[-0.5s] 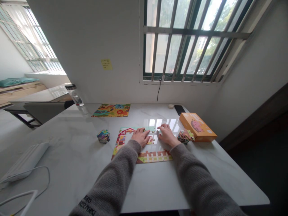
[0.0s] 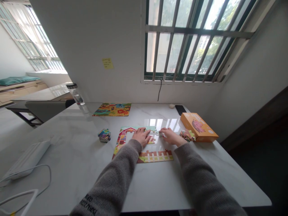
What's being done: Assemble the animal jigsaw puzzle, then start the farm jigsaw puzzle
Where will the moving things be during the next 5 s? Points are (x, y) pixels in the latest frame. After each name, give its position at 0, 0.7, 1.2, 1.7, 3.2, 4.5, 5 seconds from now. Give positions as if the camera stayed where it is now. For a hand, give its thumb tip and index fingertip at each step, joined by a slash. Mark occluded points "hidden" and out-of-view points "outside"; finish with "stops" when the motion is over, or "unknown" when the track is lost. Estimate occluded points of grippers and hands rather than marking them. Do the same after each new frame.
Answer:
light green jigsaw piece: (162, 135) (161, 136) (158, 130) stops
left hand: (150, 136)/(150, 130) (150, 136)/(150, 130) (150, 136)/(150, 130) (150, 136)/(150, 130) (161, 162)/(163, 154) (113, 145)/(121, 141) (121, 149)/(123, 144)
right hand: (165, 137)/(159, 134) (163, 139)/(161, 134) (160, 131)/(157, 128) (159, 130)/(157, 129) (167, 143)/(160, 138) (166, 144)/(161, 141) (165, 145)/(161, 142)

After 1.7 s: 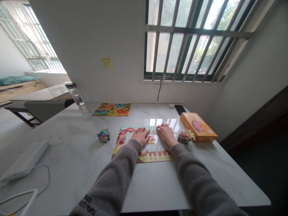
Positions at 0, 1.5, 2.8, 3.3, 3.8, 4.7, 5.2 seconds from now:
left hand: (150, 136)/(150, 130) (161, 162)/(163, 154) (113, 145)/(120, 141) (121, 149)/(123, 144) (128, 147)/(134, 140) (132, 146)/(136, 140) (130, 141)/(131, 138)
right hand: (159, 130)/(157, 129) (167, 143)/(160, 138) (165, 144)/(161, 141) (164, 145)/(161, 141) (164, 146)/(161, 141) (157, 146)/(152, 142) (142, 145)/(139, 139)

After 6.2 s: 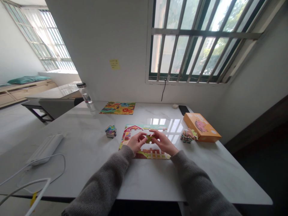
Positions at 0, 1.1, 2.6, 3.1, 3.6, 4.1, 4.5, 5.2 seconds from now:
yellow-green jigsaw piece: (149, 139) (163, 132) (164, 131) (164, 132) (164, 132) (164, 132) hidden hidden
left hand: (147, 138)/(147, 135) (153, 143)/(156, 139) (164, 135)/(163, 130) (160, 134)/(162, 130) (155, 140)/(157, 134) (153, 141)/(153, 134) (151, 138)/(153, 132) (157, 139)/(157, 132)
right hand: (152, 138)/(149, 131) (167, 134)/(164, 131) (165, 136)/(164, 133) (165, 137)/(164, 132) (165, 137)/(164, 132) (166, 136)/(164, 131) (163, 135)/(159, 133) (163, 133)/(161, 132)

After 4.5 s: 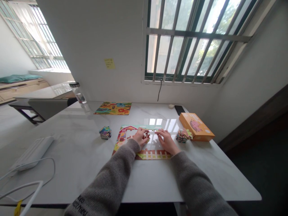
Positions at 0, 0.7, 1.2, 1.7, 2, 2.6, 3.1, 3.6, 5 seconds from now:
pink and yellow jigsaw piece: (147, 135) (154, 135) (156, 138) (160, 138) (161, 138) (160, 137) (161, 137) (161, 137) hidden
pink and orange jigsaw piece: (131, 139) (131, 139) (131, 139) (131, 139) (131, 139) (131, 139) (131, 139) (131, 139) (148, 140)
left hand: (147, 138)/(149, 133) (153, 139)/(153, 133) (154, 142)/(154, 138) (153, 143)/(155, 139) (154, 144)/(157, 140) (157, 147)/(162, 141) (159, 147)/(161, 141) (158, 148)/(162, 141) (146, 145)/(147, 137)
right hand: (159, 135)/(154, 133) (158, 134)/(157, 132) (159, 141)/(156, 135) (165, 141)/(161, 137) (167, 140)/(162, 137) (166, 140)/(161, 136) (166, 140)/(161, 137) (163, 140)/(159, 136) (154, 140)/(152, 133)

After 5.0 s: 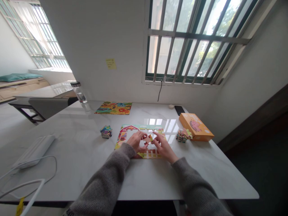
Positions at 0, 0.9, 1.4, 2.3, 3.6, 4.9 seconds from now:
pink and orange jigsaw piece: (148, 140) (152, 142) (159, 146) (163, 145) (164, 146) (165, 146)
left hand: (146, 144)/(147, 137) (150, 146)/(152, 140) (157, 150)/(158, 145) (161, 151)/(162, 147) (163, 146)/(164, 143) (164, 148)/(166, 145)
right hand: (154, 140)/(152, 133) (156, 141)/(155, 135) (164, 149)/(161, 142) (169, 147)/(165, 145) (167, 156)/(166, 150) (171, 158)/(164, 155)

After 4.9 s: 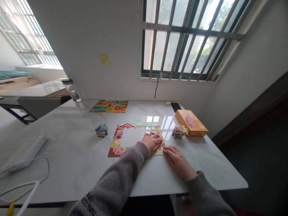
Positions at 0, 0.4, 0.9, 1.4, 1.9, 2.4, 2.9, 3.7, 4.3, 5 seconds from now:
stack of jigsaw pieces: (179, 131) (179, 131) (179, 131) (179, 131) (179, 131) (179, 131) (177, 130) (168, 127) (146, 140) (142, 141)
left hand: (160, 144)/(162, 142) (160, 144)/(161, 142) (159, 146)/(162, 144) (150, 145)/(153, 141) (121, 141)/(124, 139) (119, 143)/(122, 141) (119, 142)/(122, 141) (129, 141)/(132, 139) (143, 146)/(142, 134) (143, 145)/(143, 135)
right hand: (166, 154)/(160, 151) (166, 152)/(161, 151) (167, 152)/(161, 150) (166, 153)/(161, 149) (166, 152)/(161, 149) (172, 146)/(168, 140) (173, 132)/(173, 126) (165, 128)/(163, 121) (144, 136)/(147, 133) (141, 141)/(142, 137)

